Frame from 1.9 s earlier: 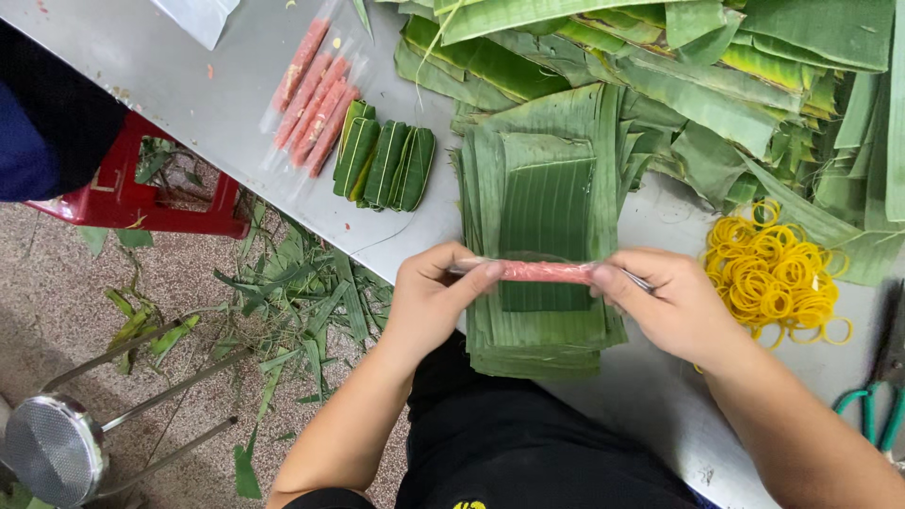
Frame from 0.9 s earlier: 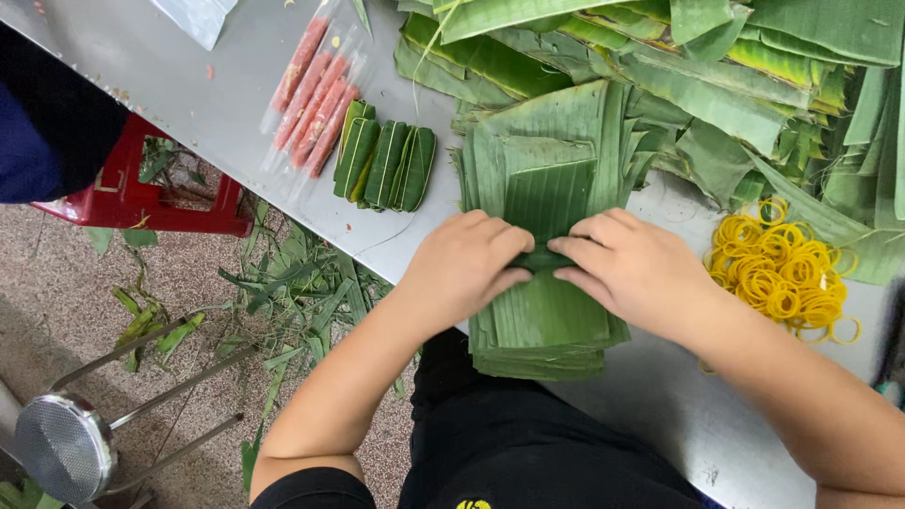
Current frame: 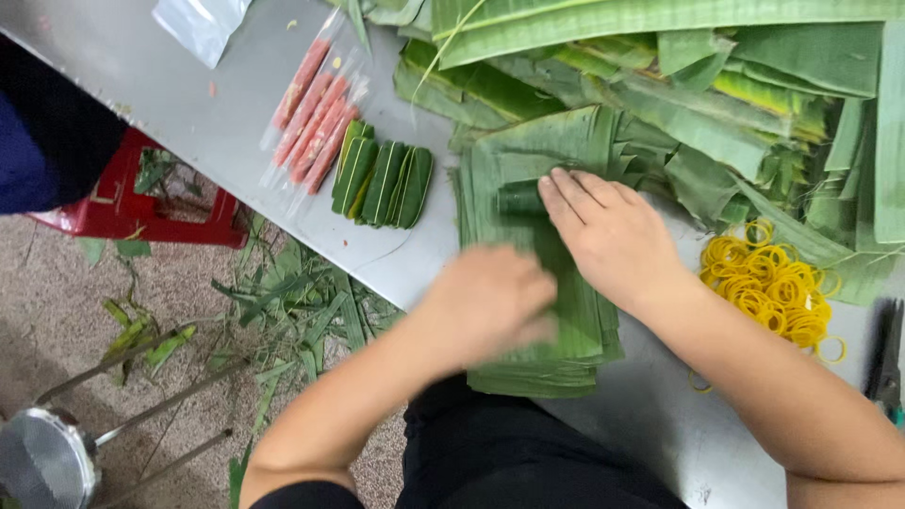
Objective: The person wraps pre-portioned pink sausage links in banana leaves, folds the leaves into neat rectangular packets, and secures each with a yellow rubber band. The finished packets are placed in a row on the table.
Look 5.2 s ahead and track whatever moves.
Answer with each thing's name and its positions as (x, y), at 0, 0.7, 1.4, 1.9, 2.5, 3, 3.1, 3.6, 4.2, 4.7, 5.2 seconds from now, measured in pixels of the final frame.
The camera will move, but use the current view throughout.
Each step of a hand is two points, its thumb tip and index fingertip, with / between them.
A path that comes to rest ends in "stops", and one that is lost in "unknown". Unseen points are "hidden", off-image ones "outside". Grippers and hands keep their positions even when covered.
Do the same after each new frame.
small folded banana leaf piece: (529, 199) (532, 267) hidden hidden hidden hidden hidden hidden hidden hidden hidden
banana leaf wrapper: (537, 240) (537, 240) (547, 215) (543, 211) (545, 261) (515, 294) (523, 300) (565, 317) (590, 369) (574, 337) (593, 371)
left hand: (539, 326)/(539, 286) (527, 275)/(528, 235) (529, 261)/(531, 234) (540, 242)/(539, 209) (559, 288)/(547, 227) (546, 300)/(531, 253) (547, 300)/(532, 250) (548, 378)/(542, 252) (550, 349)/(585, 309) (564, 407)/(560, 280) (571, 414)/(578, 297)
right hand: (573, 223)/(551, 176) (558, 287)/(565, 255) (552, 265)/(550, 239) (556, 246)/(559, 211) (593, 279)/(591, 208) (557, 321)/(555, 278) (546, 350)/(524, 301) (565, 365)/(568, 278) (580, 350)/(571, 331) (601, 316)/(585, 266) (581, 308)/(569, 305)

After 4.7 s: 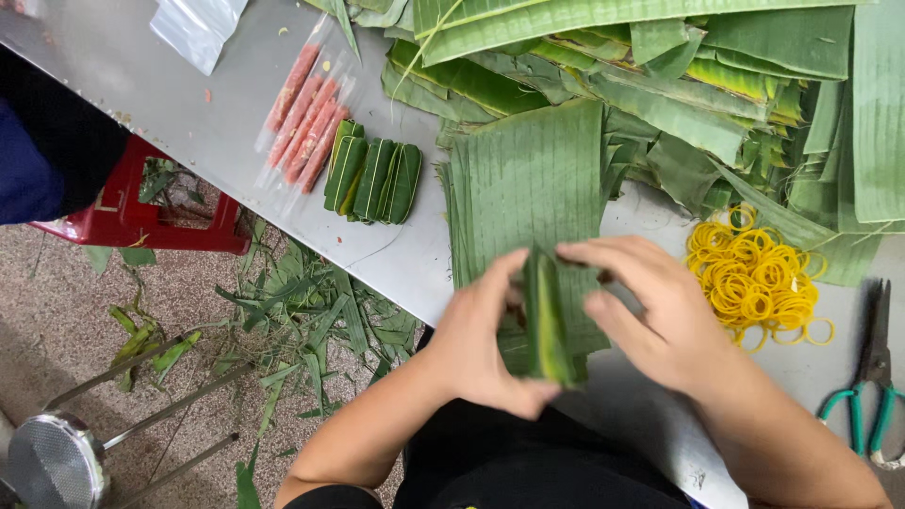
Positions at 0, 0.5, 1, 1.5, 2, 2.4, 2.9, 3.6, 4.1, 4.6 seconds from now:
banana leaf wrapper: (547, 318) (570, 356) (559, 327) (564, 351) (535, 359) (510, 286) (514, 308) (558, 338) (386, 214) (308, 155)
yellow rubber band: hidden hidden hidden (612, 309) (577, 285) (497, 286) (533, 305) (571, 352) (384, 217) hidden
left hand: (553, 394)/(547, 269) (562, 403)/(563, 285) (565, 394)/(546, 264) (553, 427)/(571, 280) (536, 435)/(538, 281) (505, 360)/(496, 222) (546, 332)/(480, 242) (551, 410)/(566, 279) (422, 270)/(369, 163) (378, 224)/(349, 157)
right hand: (587, 303)/(571, 254) (571, 297)/(559, 295) (691, 303)/(690, 292) (633, 317)/(638, 299) (599, 269)/(575, 277) (530, 361)/(543, 353) (678, 291)/(588, 283) (591, 330)/(563, 292) (615, 115)/(610, 95) (592, 57)/(585, 42)

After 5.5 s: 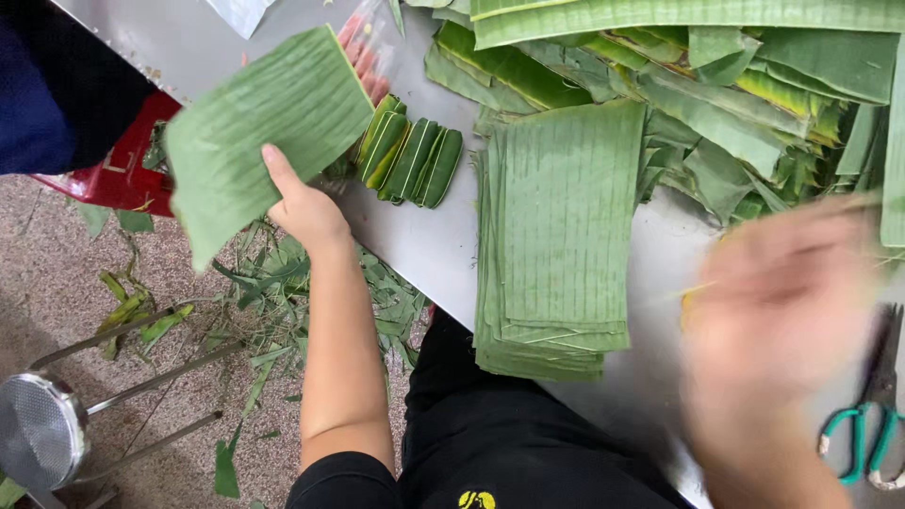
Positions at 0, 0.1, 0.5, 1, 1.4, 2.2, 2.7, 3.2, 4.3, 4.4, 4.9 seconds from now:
pink sausage in clear plastic: (332, 61) (332, 61) (332, 61) (332, 61) (332, 61) (332, 61) (332, 61) (332, 61) (332, 61) (332, 61) (337, 86)
banana leaf piece with ragged end: (266, 139) (254, 137) (251, 144) (351, 93) (546, 205) (571, 239) (550, 341) (578, 322) (563, 229) stops
left hand: (278, 144)/(301, 142) (296, 127)/(296, 139) (345, 146)/(318, 135) (408, 128)/(395, 110) (500, 299)/(518, 294) (567, 295)/(586, 283) (501, 247)/(555, 272) (562, 347)/(552, 334) (238, 147)/(211, 157) (266, 100)/(250, 78) (359, 134)/(338, 112)
right hand: (814, 246)/(792, 243) (490, 398)/(477, 345) (487, 399)/(468, 367) (524, 381)/(506, 352) (590, 293)/(586, 244) (604, 275)/(642, 209) (567, 374)/(526, 322) (598, 300)/(615, 287) (559, 299)/(535, 276) (559, 300)/(535, 275) (546, 314)/(541, 268)

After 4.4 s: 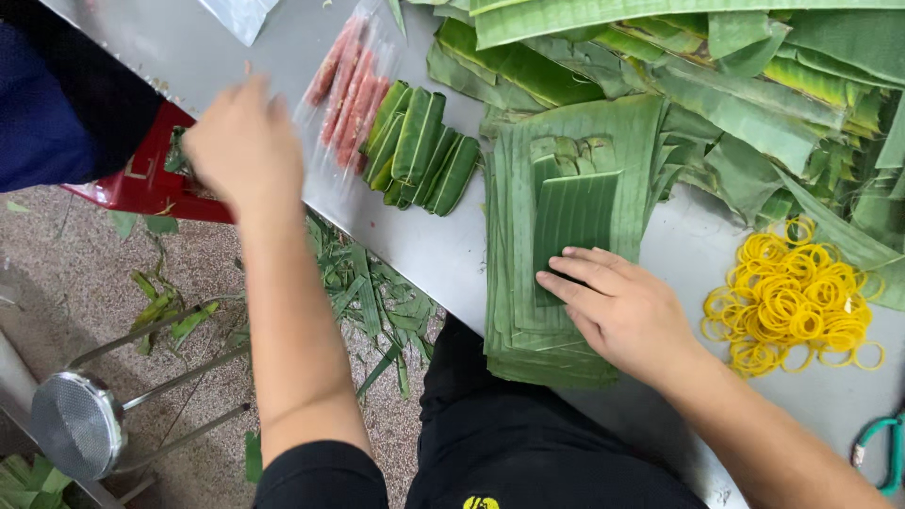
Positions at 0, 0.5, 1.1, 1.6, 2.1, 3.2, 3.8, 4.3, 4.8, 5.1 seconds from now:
pink sausage in clear plastic: (331, 62) (342, 90) (580, 277) (578, 264) hidden hidden hidden hidden hidden hidden
banana leaf piece with ragged end: (574, 229) (574, 229) (574, 229) (574, 229) (575, 209) (567, 195) (571, 252) (570, 242) hidden hidden
banana leaf wrapper: (552, 318) (552, 318) (552, 318) (552, 318) (552, 318) (552, 318) (552, 318) (552, 318) (598, 207) (592, 203)
left hand: (276, 104)/(260, 83) (365, 137)/(344, 116) (532, 275)/(528, 276) (563, 301)/(560, 273) (568, 264)/(564, 241) (557, 251)/(571, 223) (545, 315)/(563, 284) (555, 254)/(561, 218) (560, 253)/(559, 232) (557, 248)/(563, 220)
right hand: (570, 303)/(545, 278) (556, 318)/(550, 271) (636, 281)/(626, 297) (602, 289)/(601, 259) (592, 276)/(592, 246) (581, 231)/(575, 200) (585, 327)/(581, 264) (581, 287)/(575, 247) (582, 257)/(582, 235) (583, 246)/(588, 216)

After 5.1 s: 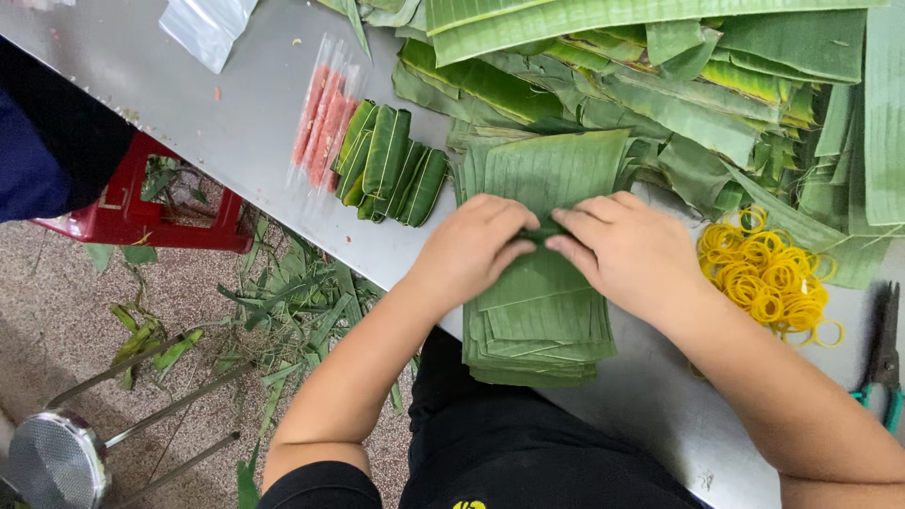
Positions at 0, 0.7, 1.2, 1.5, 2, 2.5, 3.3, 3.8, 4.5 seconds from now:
banana leaf wrapper: (546, 209) (533, 252) (513, 288) (539, 307) (551, 319) (579, 369) (606, 348) (608, 360) (543, 328)
left hand: (531, 251)/(534, 223) (540, 276)/(524, 218) (526, 295)/(521, 246) (553, 337)/(535, 224) (571, 372)/(543, 256) (550, 350)/(608, 327) (571, 366)/(620, 306) (595, 415)/(595, 301) (532, 410)/(560, 264)
right hand: (556, 247)/(558, 217) (581, 269)/(569, 209) (550, 338)/(529, 286) (555, 361)/(542, 276) (570, 367)/(556, 287) (571, 372)/(569, 347) (628, 328)/(606, 311) (737, 242)/(746, 234) (619, 298)/(614, 306)

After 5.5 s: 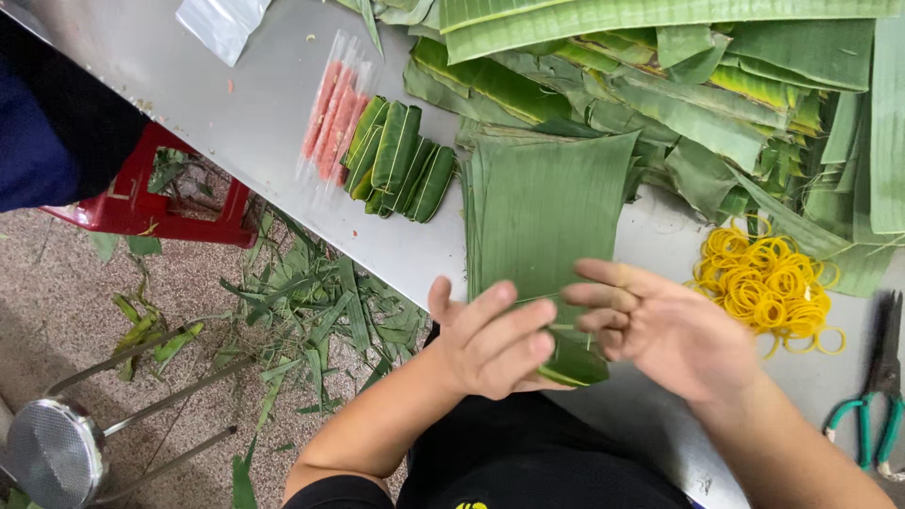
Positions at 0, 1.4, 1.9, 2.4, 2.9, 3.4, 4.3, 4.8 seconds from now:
banana leaf wrapper: (568, 358) (351, 177) (348, 154) (312, 144) stops
yellow rubber band: (566, 329) hidden (344, 154) (308, 143) stops
large banana leaf sheet: hidden (642, 7) (631, 8) (679, 82) (758, 90) (646, 113) (701, 29) (701, 29)
torn banana leaf strip: hidden hidden hidden hidden hidden hidden (448, 208) (554, 332)
left hand: (573, 377)/(540, 318) (356, 223)/(340, 142) (346, 205)/(331, 126) (485, 184)/(499, 128) (347, 141)/(360, 147) (493, 146)/(520, 128) (479, 308)/(487, 259) (570, 289)/(584, 282)
right hand: (657, 317)/(600, 292) (656, 37)/(659, 5) outside outside (837, 121)/(781, 115) (695, 180)/(666, 201) (686, 153)/(576, 156) (580, 359)/(585, 302)

